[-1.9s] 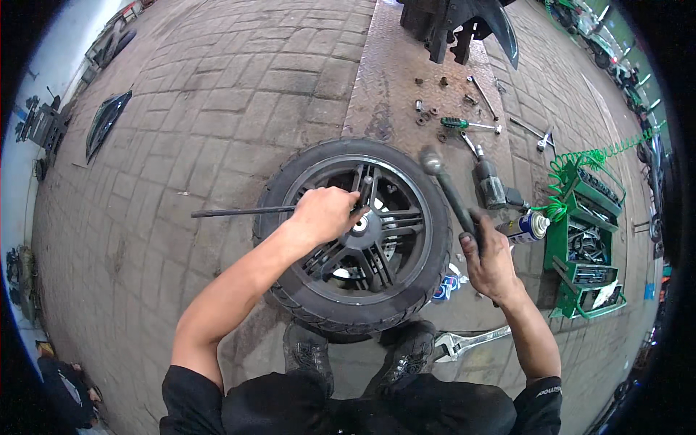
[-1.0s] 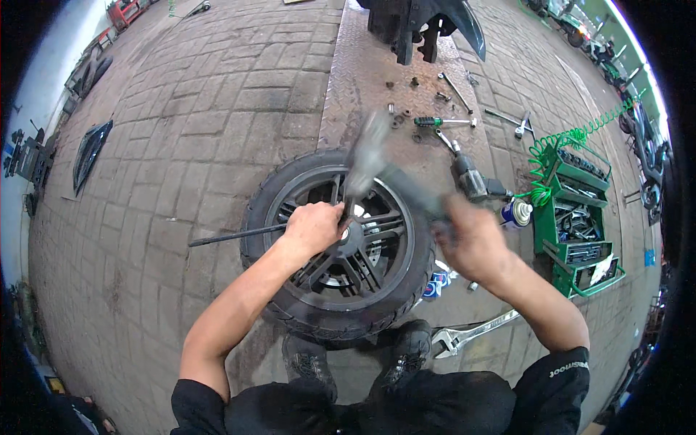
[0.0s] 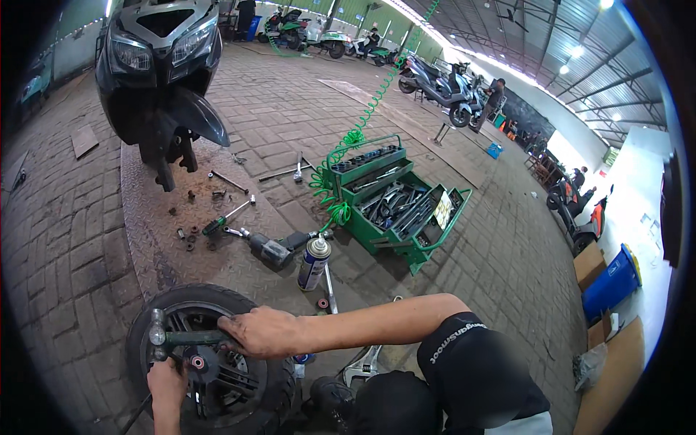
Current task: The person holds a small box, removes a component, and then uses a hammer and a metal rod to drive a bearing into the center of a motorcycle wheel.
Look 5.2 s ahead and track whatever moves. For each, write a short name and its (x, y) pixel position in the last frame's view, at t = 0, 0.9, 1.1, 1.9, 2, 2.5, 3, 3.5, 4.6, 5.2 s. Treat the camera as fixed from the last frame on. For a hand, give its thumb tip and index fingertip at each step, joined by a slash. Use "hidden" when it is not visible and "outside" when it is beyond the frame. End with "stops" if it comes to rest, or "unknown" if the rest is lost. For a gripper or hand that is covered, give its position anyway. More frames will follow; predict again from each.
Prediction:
green-handled ball-peen hammer: (196, 338) (130, 364) (117, 359) (106, 357) (102, 352) (104, 325) (103, 312) (116, 354) (96, 367) (114, 356)
black T-handle metal rod: (139, 410) (150, 395) (151, 397) (152, 397) (150, 395) (153, 391) (153, 394) (154, 393) (154, 401) (155, 399)
left hand: (184, 365)/(177, 365) (194, 358)/(183, 359) (191, 358)/(181, 357) (197, 359)/(186, 361) (191, 355)/(180, 357) (193, 349)/(183, 352) (194, 352)/(183, 355) (193, 350)/(184, 351) (191, 357)/(181, 359) (192, 357)/(183, 360)
right hand: (229, 348)/(229, 326) (236, 333)/(238, 313) (227, 328)/(228, 307) (222, 332)/(223, 309) (215, 327)/(216, 301) (203, 316)/(203, 287) (208, 318)/(208, 291) (233, 339)/(239, 319) (227, 341)/(229, 318) (227, 327)/(231, 309)

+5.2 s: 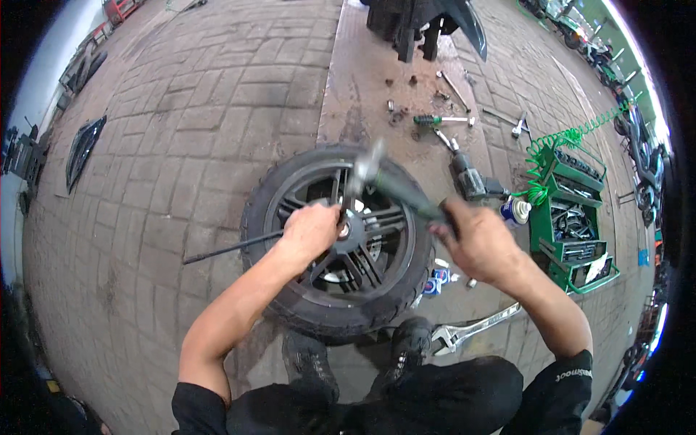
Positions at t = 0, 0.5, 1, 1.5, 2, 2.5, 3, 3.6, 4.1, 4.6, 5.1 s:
green-handled ball-peen hammer: (411, 198) (425, 185) (476, 149) (440, 163) (426, 192) (459, 343) stops
black T-handle metal rod: (266, 237) (265, 239) (269, 235) (269, 244) (259, 247) (202, 317) (208, 268) stops
left hand: (344, 224)/(331, 220) (346, 220)/(330, 218) (349, 218)/(336, 214) (349, 227)/(337, 220) (337, 223)/(319, 223) (202, 260)/(204, 279) (239, 229)/(242, 230) (128, 213)/(153, 176) (245, 234)/(241, 209) (342, 178)/(329, 155) (338, 180)/(325, 157)
right hand: (434, 227)/(448, 213) (437, 225)/(453, 208) (457, 210)/(475, 193) (459, 205)/(473, 191) (442, 228)/(456, 213) (459, 353)/(469, 351) (409, 211)/(417, 213) (483, 165)/(449, 151) (435, 205)/(432, 202) (394, 116)/(408, 113) (377, 113)/(377, 112)

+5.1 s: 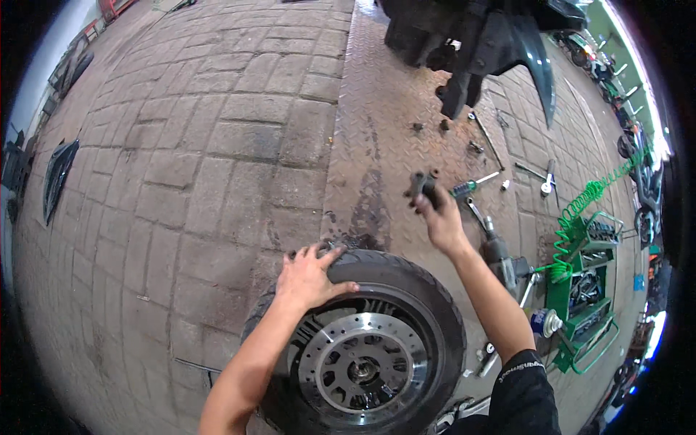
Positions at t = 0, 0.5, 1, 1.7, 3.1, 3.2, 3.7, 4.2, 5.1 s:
green-handled ball-peen hammer: (459, 426) (459, 426) (459, 426) (459, 426) (459, 426) (459, 426) (459, 426) (459, 426) (485, 404)
cylindrical metal spacer: (418, 184) (452, 404) (396, 380) (367, 357) hidden hidden hidden hidden hidden
red-sealed wheel bearing: (489, 348) (489, 348) (489, 348) (489, 348) (486, 343) (439, 355) (365, 360) (376, 365) (369, 364)
left hand: (357, 290)/(338, 249) (273, 291)/(258, 270) (220, 326)/(208, 313) (223, 326)/(213, 315) (215, 341)/(207, 325) (219, 340)/(214, 327) (208, 349)/(207, 334) (240, 355)/(228, 331) (246, 340)/(218, 320)
right hand: (416, 198)/(414, 191) (445, 407)/(460, 392) (406, 387)/(413, 368) (383, 358)/(367, 348) (474, 346)/(485, 330) (436, 361)/(443, 341) (377, 365)/(367, 357) (386, 368)/(372, 358) (475, 414)/(485, 399)

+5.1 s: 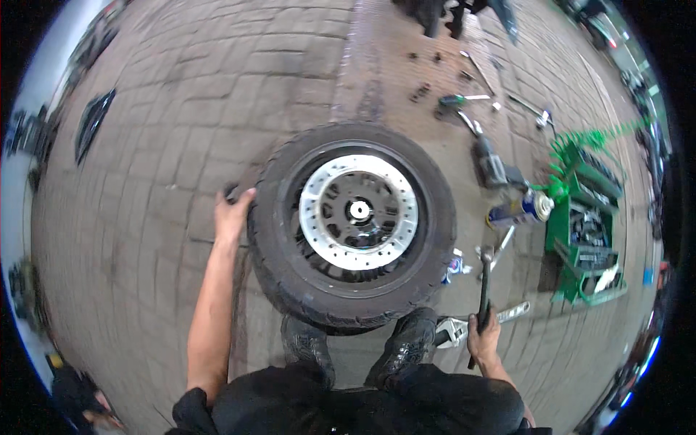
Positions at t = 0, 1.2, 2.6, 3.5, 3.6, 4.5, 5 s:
green-handled ball-peen hammer: (484, 301) (391, 231) (390, 218) (399, 213) (453, 214) (456, 207) (446, 218)
left hand: (253, 190)/(233, 185) (260, 214)/(254, 210) (259, 215)/(247, 217) (257, 214)/(249, 215) (263, 212)/(258, 210) stops
right hand: (475, 317)/(485, 301) (418, 267)/(406, 231) (425, 266)/(418, 228) (425, 262)/(419, 221) (438, 272)/(446, 233) (440, 270)/(454, 232) (430, 277)/(446, 238)

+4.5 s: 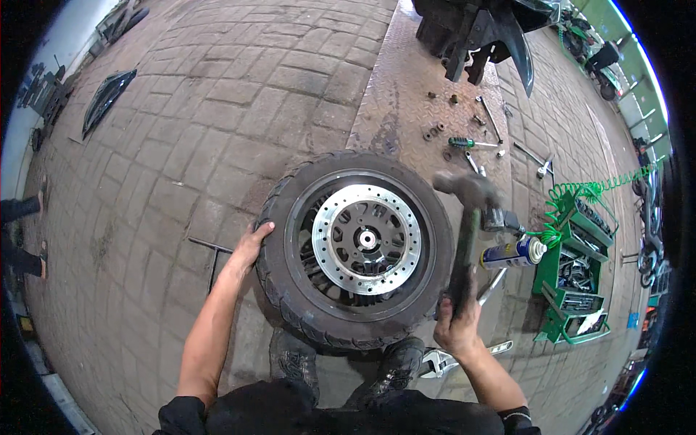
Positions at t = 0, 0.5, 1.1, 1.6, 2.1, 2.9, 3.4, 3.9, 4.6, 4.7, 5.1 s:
green-handled ball-peen hammer: (465, 245) (453, 254) (399, 256) (454, 255) (452, 253) (468, 230) (468, 227) (473, 224) (444, 264) (450, 236) (486, 228)
black T-handle metal rod: (212, 275) (212, 275) (212, 275) (212, 275) (215, 285) (373, 213) (360, 254) (360, 253) (356, 247) (341, 244) (361, 251)
left hand: (271, 224)/(262, 223) (274, 223)/(266, 220) (274, 223)/(264, 222) (285, 264)/(263, 253) (221, 265)/(212, 254) (356, 219)/(343, 211) (379, 238)/(372, 229) (385, 239)/(376, 231) (388, 242)/(383, 232) (380, 243)/(375, 234) (384, 244)/(370, 234)
right hand: (441, 301)/(459, 267) (429, 307)/(448, 272) (419, 295)/(413, 261) (449, 301)/(468, 268) (439, 299)/(462, 262) (459, 263)/(460, 253) (473, 258)/(477, 238) (491, 256)/(498, 232) (460, 283)/(470, 269) (476, 264)/(486, 248) (495, 266)/(504, 255)

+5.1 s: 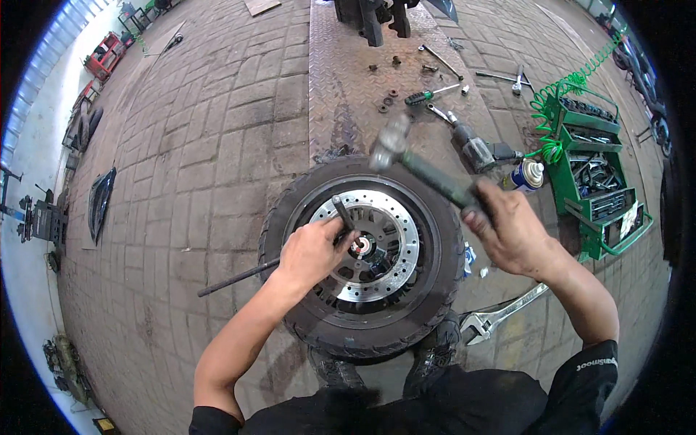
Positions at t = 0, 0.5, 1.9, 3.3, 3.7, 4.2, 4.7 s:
green-handled ball-peen hammer: (438, 181) (440, 164) (416, 245) (437, 187) (431, 198) (438, 186) (478, 134)
left hand: (356, 236)/(342, 231) (354, 241)/(345, 234) (368, 249)/(357, 239) (368, 241)/(355, 233) (370, 240)/(356, 233) (360, 232)/(346, 226) (361, 233)/(349, 226)
right hand: (463, 218)/(476, 200) (468, 212)/(486, 183) (446, 259)/(458, 235) (457, 223)/(473, 206) (450, 230)/(467, 211) (461, 225)/(475, 199) (455, 206)/(472, 182)

